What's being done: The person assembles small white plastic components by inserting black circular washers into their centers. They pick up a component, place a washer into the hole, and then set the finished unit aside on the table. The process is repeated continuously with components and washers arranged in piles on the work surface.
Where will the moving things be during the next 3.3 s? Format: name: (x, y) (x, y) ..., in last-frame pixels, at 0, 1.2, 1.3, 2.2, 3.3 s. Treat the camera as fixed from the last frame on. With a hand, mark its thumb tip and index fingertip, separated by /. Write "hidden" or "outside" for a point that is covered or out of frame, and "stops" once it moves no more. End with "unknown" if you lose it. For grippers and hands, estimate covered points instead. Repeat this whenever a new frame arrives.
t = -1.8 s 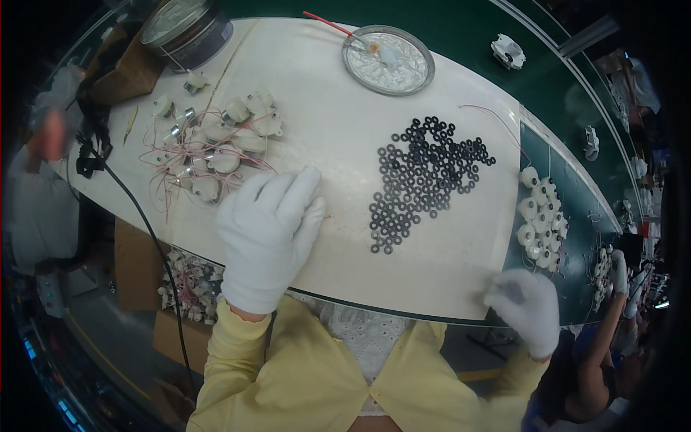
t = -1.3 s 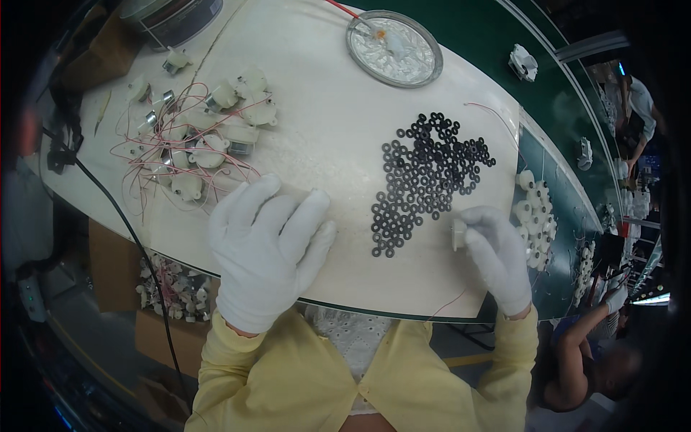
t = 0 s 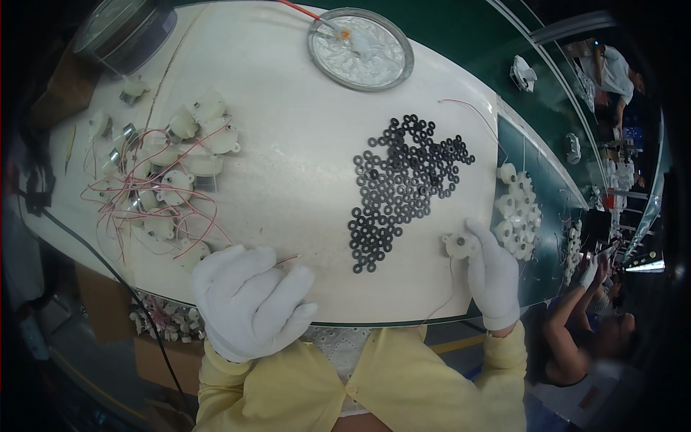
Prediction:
white gear motor with red wires: (460, 245) (535, 236) stops
left hand: (310, 300)/(304, 273) (261, 277)/(267, 250) (262, 276)/(269, 250) (424, 396)/(421, 337) (206, 252)/(180, 236)
right hand: (474, 245)/(472, 222) (532, 252)/(543, 225) (531, 251)/(541, 227) (367, 370)/(385, 363) (450, 252)/(440, 228)

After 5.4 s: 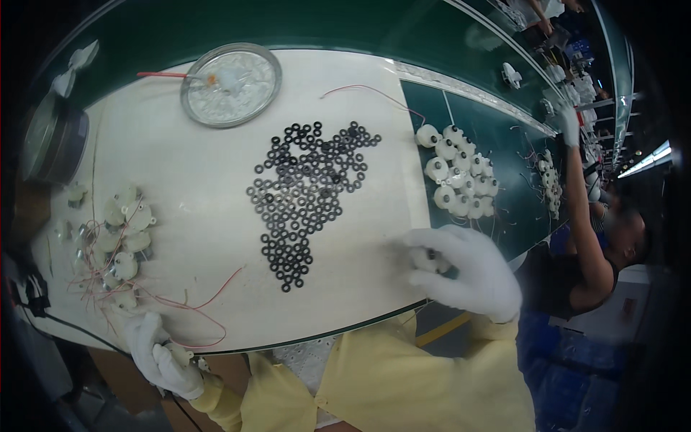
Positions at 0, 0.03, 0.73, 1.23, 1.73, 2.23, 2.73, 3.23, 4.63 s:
white gear motor with red wires: (429, 258) (446, 254) (472, 143) (480, 148) hidden hidden hidden hidden hidden
white gear motor with red wires: (179, 354) (179, 354) (170, 335) (174, 352) (334, 351) (396, 286) (348, 269) (449, 343) (373, 270)
white gear motor with red wires: hidden hidden hidden hidden hidden hidden hidden (229, 284) (105, 358)
left hand: (157, 348)/(146, 310) (157, 347)/(146, 311) (150, 326)/(142, 297) (154, 358)/(136, 324) (284, 328)/(277, 312) (150, 199)/(138, 187) (222, 280)/(217, 268) (232, 307)/(220, 281) unknown
right hand: (416, 283)/(412, 243) (438, 273)/(433, 233) (480, 146)/(471, 129) (499, 129)/(491, 112) (317, 298)/(316, 340) (389, 212)/(391, 297) (355, 275)/(335, 249) (460, 339)/(427, 314) (366, 269)/(358, 236)

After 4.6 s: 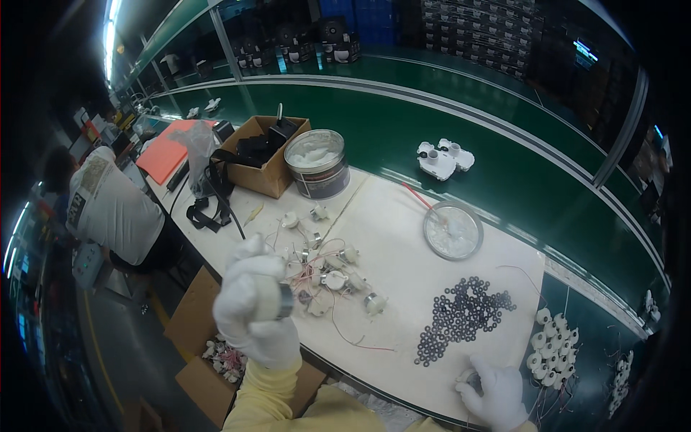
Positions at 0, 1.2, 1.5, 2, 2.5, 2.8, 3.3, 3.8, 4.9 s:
white gear motor with red wires: (469, 379) (465, 376) (464, 377) (465, 379) (467, 380) (468, 382) (457, 359) (446, 363) (476, 369)
white gear motor with red wires: (270, 300) (347, 313) stops
white gear motor with red wires: hidden hidden hidden hidden (347, 391) (360, 362) (389, 347) (389, 347) (371, 356)
left hand: (278, 339)/(250, 277) (282, 309)/(284, 287) (355, 356)/(357, 346) (379, 318)/(380, 298) (347, 400)/(368, 365) (354, 361)/(369, 348) (378, 360)/(385, 338) (381, 362)/(387, 340) (377, 358)/(383, 337)
right hand: (460, 385)/(470, 360) (462, 380)/(471, 353) (458, 381)/(465, 361) (454, 390)/(466, 364) (459, 387)/(468, 368) (463, 388)/(469, 371) (458, 369)/(460, 349) (455, 374)/(451, 355) (485, 370)/(489, 349)

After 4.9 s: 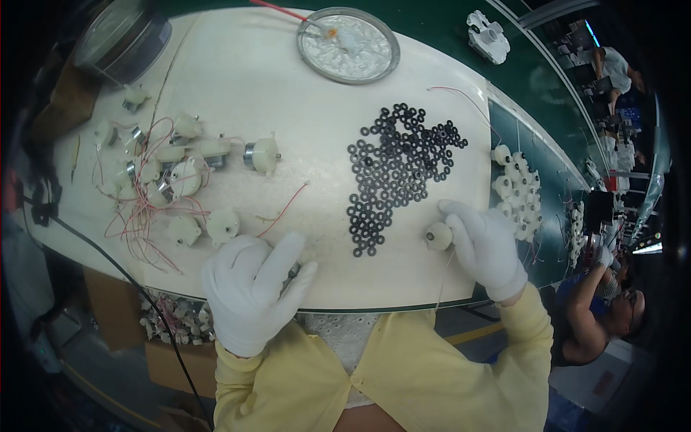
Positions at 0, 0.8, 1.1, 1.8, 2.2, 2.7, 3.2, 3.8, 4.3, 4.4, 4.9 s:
white gear motor with red wires: (438, 235) (552, 236) (549, 198) (538, 192) stops
white gear motor with red wires: (294, 270) (270, 262) (270, 258) (356, 321) (445, 285) (428, 326) (402, 325) (456, 288) (440, 247) (431, 240) (405, 235)
white gear motor with red wires: (261, 156) (261, 156) (261, 156) (261, 156) (261, 156) (261, 156) (279, 160) (271, 247) (269, 334) (269, 330) (270, 309)
left hand: (302, 265)/(296, 238) (270, 261)/(272, 235) (267, 257)/(270, 234) (360, 308)/(342, 303) (433, 326)/(452, 316) (263, 177)/(251, 134) (267, 174)/(259, 137) outside (268, 348)/(266, 318) (285, 305)/(268, 284) (290, 304)/(275, 286)
right hand: (447, 233)/(446, 205) (537, 241)/(548, 221) (539, 201)/(540, 183) (493, 297)/(467, 254) (458, 297)/(395, 258) (444, 332)/(390, 311) (412, 309)/(368, 310) (477, 276)/(439, 262) (450, 248)/(439, 222) (431, 251)/(434, 214) (413, 244)/(403, 221)

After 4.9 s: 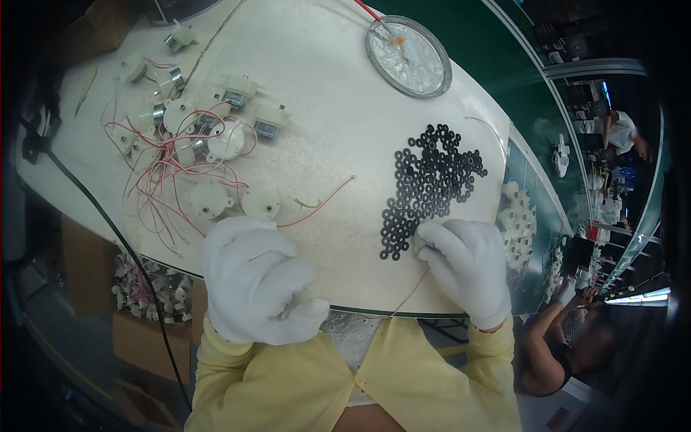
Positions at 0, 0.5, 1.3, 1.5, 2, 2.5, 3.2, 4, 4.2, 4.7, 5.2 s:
white gear motor with red wires: (261, 202) (261, 202) (261, 202) (261, 202) (261, 202) (261, 202) (261, 202) (265, 225) hidden hidden hidden
white gear motor with red wires: (422, 244) (430, 253) (461, 254) (461, 261) (532, 244) (528, 239) hidden hidden hidden hidden hidden
white gear motor with red wires: (297, 300) (296, 301) (298, 293) (298, 294) (284, 287) (278, 279) (476, 341) (430, 260) (425, 255) (420, 244) (425, 258)
left hand: (320, 297)/(301, 276) (316, 297)/(300, 276) (309, 286)/(295, 267) (297, 285)/(285, 264) (282, 274)/(271, 256) (274, 265)/(263, 254) (454, 330)/(475, 278) (284, 210)/(296, 192) (284, 209)/(295, 185) (289, 216)/(296, 196) (286, 218)/(296, 197)
right hand: (426, 254)/(425, 231) (449, 267)/(432, 245) (466, 255)/(483, 229) (453, 270)/(470, 243) (533, 253)/(539, 233) (537, 246)/(540, 226) (441, 296)/(469, 304) (424, 276)/(431, 235) (428, 267)/(423, 234) (412, 259)/(424, 228) (419, 273)/(433, 248)

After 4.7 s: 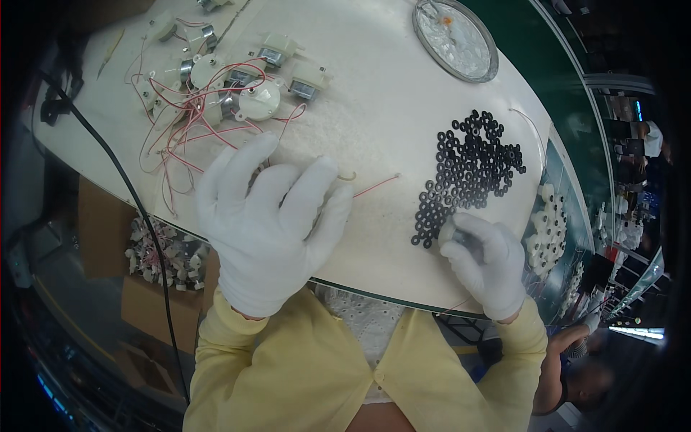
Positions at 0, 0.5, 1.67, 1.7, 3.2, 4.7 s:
white gear motor with red wires: (451, 234) (455, 251) (544, 291) (546, 293) (560, 263) hidden
left hand: (319, 188)/(329, 165) (315, 189)/(328, 166) (285, 173)/(293, 154) (282, 172)/(290, 153) (301, 244)/(284, 176) (354, 176)/(357, 154)
right hand: (441, 250)/(458, 218) (447, 265)/(465, 241) (533, 295)/(549, 280) (534, 292)/(550, 278) (550, 280)/(561, 271) (445, 260)/(445, 231)

